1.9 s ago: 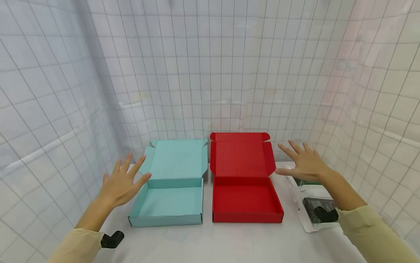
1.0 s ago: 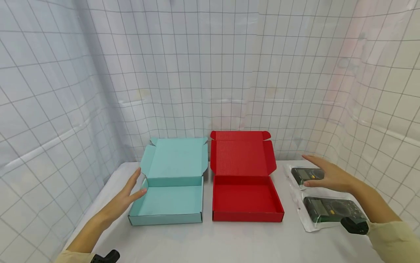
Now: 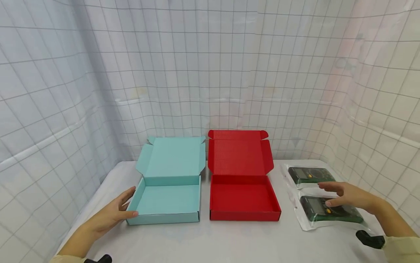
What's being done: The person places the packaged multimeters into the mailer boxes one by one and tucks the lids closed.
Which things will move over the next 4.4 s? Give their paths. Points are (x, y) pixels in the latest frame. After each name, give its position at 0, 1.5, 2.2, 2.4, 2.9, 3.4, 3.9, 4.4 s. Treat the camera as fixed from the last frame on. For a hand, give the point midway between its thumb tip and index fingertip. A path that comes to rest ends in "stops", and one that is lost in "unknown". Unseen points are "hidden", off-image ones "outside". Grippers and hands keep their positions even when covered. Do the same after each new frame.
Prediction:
green multimeter in plastic pouch: (329, 210) (329, 211) (329, 204) (330, 201) (326, 190) (317, 180) (306, 177) (294, 175)
right hand: (315, 192) (314, 209) (314, 201) (315, 199) (310, 187) (302, 177) (290, 173) (277, 172)

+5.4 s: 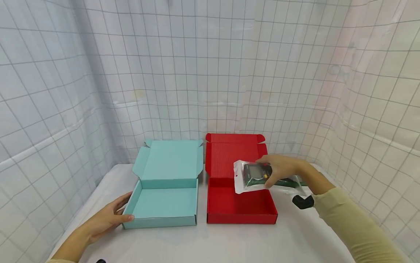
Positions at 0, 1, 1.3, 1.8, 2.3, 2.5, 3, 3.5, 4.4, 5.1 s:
green multimeter in plastic pouch: (270, 177) (251, 180) (247, 181) (238, 181) (230, 181) (225, 182) (214, 182) (207, 186) (185, 191) (172, 191)
right hand: (253, 175) (235, 178) (231, 178) (223, 179) (215, 180) (211, 180) (201, 181) (192, 184) (171, 189) (158, 190)

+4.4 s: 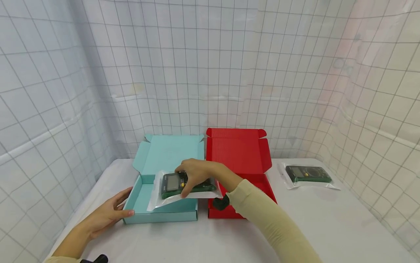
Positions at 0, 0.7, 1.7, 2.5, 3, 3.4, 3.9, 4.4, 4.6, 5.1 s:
green multimeter in plastic pouch: (185, 187) (172, 186) (170, 190) (163, 194) (163, 195) (164, 196) (165, 196) stops
right hand: (171, 185) (158, 185) (156, 190) (149, 197) (147, 197) (149, 194) (151, 195) stops

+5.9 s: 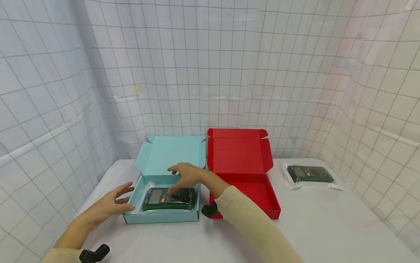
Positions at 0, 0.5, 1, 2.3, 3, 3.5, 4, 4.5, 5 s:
left hand: (127, 192) (129, 168) (129, 154) (137, 158) (138, 159) (136, 160) (135, 161) (134, 162) (134, 166)
right hand: (162, 180) (169, 162) (174, 150) (192, 152) (191, 151) (190, 152) (190, 152) (190, 154) (189, 157)

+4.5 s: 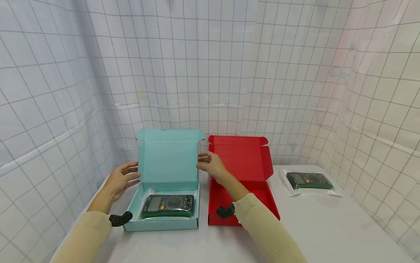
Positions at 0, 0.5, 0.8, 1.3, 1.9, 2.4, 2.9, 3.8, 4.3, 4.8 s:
light blue mailer box: (167, 181) (166, 181) (166, 181) (165, 184) (163, 188) (162, 193) (161, 197) (161, 198) (161, 199) (160, 204)
left hand: (135, 168) (134, 171) (134, 172) (131, 178) (130, 184) (130, 185) (127, 189) (106, 187) (111, 181) (107, 188)
right hand: (190, 159) (189, 162) (189, 164) (189, 168) (189, 175) (188, 180) (188, 185) (192, 183) (188, 176) (188, 184)

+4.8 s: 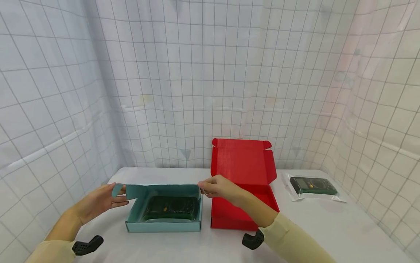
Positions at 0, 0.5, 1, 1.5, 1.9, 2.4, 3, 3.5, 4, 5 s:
left hand: (112, 188) (116, 194) (124, 194) (126, 194) (126, 199) (128, 202) (128, 204) (129, 204) (130, 205) (126, 210)
right hand: (192, 185) (193, 193) (193, 192) (190, 196) (190, 200) (190, 203) (190, 207) (189, 209) (189, 211) (186, 210)

